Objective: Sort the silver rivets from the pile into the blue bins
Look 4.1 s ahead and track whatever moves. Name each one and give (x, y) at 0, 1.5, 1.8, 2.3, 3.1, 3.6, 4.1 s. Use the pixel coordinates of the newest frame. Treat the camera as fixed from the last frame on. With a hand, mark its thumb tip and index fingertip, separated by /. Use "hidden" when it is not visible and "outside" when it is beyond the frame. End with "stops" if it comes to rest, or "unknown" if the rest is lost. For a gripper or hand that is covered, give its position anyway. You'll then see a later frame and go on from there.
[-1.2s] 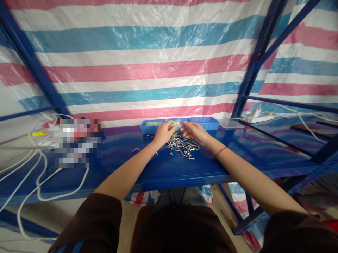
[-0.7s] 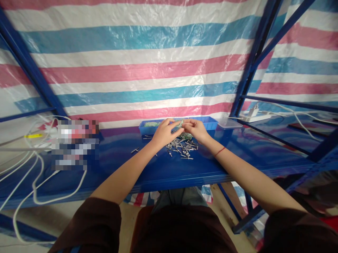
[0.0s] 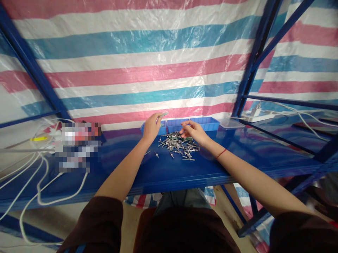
small translucent green packet: hidden (177, 126) (177, 130) (174, 130) (152, 125) hidden hidden
left hand: (161, 119)/(164, 116) (179, 128)/(178, 128) (180, 132)/(182, 128) (174, 124)/(176, 124) (153, 127)/(154, 123) (160, 127)/(159, 122) (173, 138)/(174, 140)
right hand: (182, 125)/(181, 125) (182, 126)/(182, 128) (182, 124)/(178, 131) (178, 134)/(172, 127) (178, 139)/(179, 141) (180, 138)/(178, 139) (178, 137)/(177, 138)

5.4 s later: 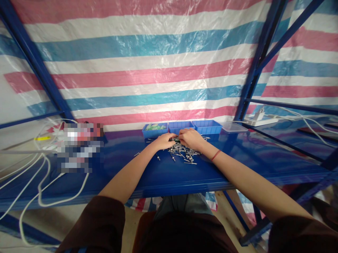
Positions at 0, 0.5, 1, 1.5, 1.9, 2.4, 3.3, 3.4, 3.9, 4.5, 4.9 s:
small translucent green packet: (176, 139) (178, 131) (181, 133) (180, 135) (177, 127) (155, 127) hidden hidden hidden hidden hidden
small translucent green packet: hidden hidden hidden hidden hidden hidden hidden hidden (190, 138) (185, 134) (182, 138)
left hand: (175, 142)/(178, 137) (179, 132)/(179, 134) (180, 131)/(182, 132) (179, 130)/(181, 129) (169, 125)/(169, 121) (158, 133)/(157, 128) (186, 147)/(188, 140) (189, 151)/(191, 144) (189, 151)/(191, 145) (186, 140)/(184, 133) (180, 136)/(181, 135)
right hand: (180, 140)/(181, 140) (180, 133)/(180, 132) (184, 130)/(178, 129) (182, 131)/(180, 125) (179, 127)/(177, 126) (158, 129)/(160, 131) (196, 143)/(193, 143) (195, 140)/(192, 140) (190, 141)/(193, 141) (188, 135)/(188, 129) (184, 136)/(185, 135)

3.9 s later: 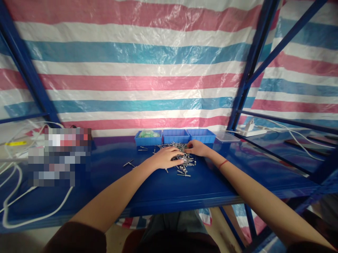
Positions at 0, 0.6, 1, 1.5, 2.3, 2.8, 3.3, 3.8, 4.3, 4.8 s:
pile of silver rivets: (184, 158) (184, 158) (184, 158) (184, 158) (184, 158) (184, 158) (184, 158) (174, 154) (172, 156) (175, 156)
small translucent green packet: (184, 148) (180, 143) (176, 147) (177, 142) (168, 136) (154, 135) hidden hidden hidden hidden
left hand: (184, 161)/(186, 155) (180, 150)/(178, 142) (175, 145)/(175, 144) (173, 144)/(175, 142) (171, 135)/(171, 134) (150, 138)/(147, 133) (149, 150)/(148, 142) (162, 167)/(157, 148) (162, 159)/(154, 146) (165, 158)/(158, 148)
right hand: (185, 150)/(187, 150) (183, 144)/(183, 139) (179, 146)/(179, 144) (182, 137)/(180, 144) (174, 137)/(174, 134) (163, 135)/(160, 135) (195, 152)/(192, 143) (182, 163)/(180, 146) (180, 154)/(181, 145) (179, 143)/(178, 139)

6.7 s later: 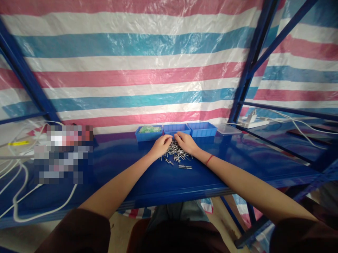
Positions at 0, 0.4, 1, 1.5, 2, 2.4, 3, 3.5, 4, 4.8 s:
silver rivet: hidden hidden (173, 137) (174, 137) (173, 136) (173, 134) (176, 122) hidden hidden hidden
left hand: (171, 139)/(173, 138) (162, 131)/(166, 134) (173, 138)/(174, 138) (174, 139)/(174, 137) (171, 136)/(172, 136) (172, 137)/(172, 134) (165, 134)/(167, 131) (164, 138)/(167, 136) (168, 138)/(169, 136) (167, 132)/(167, 131)
right hand: (175, 135)/(175, 140) (168, 150)/(167, 147) (172, 140)/(175, 135) (174, 138)/(174, 138) (173, 136)/(173, 137) (173, 137)/(173, 138) (177, 125)/(175, 124) (171, 150)/(168, 149) (172, 139)/(171, 140) (169, 134)/(170, 132)

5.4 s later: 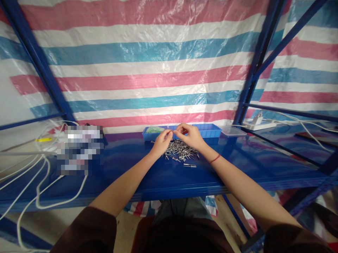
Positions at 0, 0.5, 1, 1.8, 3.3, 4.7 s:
silver rivet: (174, 131) (183, 131) hidden hidden hidden hidden
silver rivet: hidden hidden hidden (174, 132) (184, 129) hidden
left hand: (172, 133)/(173, 132) (173, 142)/(176, 141) (170, 142)/(175, 138) (174, 134)/(173, 133) (180, 152)/(181, 148) (174, 143)/(175, 144)
right hand: (176, 131)/(177, 132) (184, 133)/(185, 134) unknown

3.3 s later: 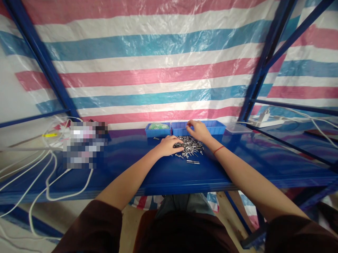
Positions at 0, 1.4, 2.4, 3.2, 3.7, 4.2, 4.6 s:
left hand: (183, 149)/(184, 144) (177, 139)/(178, 141) (177, 133)/(177, 134) (176, 140)/(178, 139) (172, 138)/(177, 134) (173, 137)/(177, 136) (178, 135)/(179, 137)
right hand: (187, 128)/(186, 127) (180, 138)/(178, 138) (180, 133)/(179, 134) (185, 143)/(182, 144) (179, 146)/(179, 149) (179, 136)/(175, 138) (177, 132)/(177, 132)

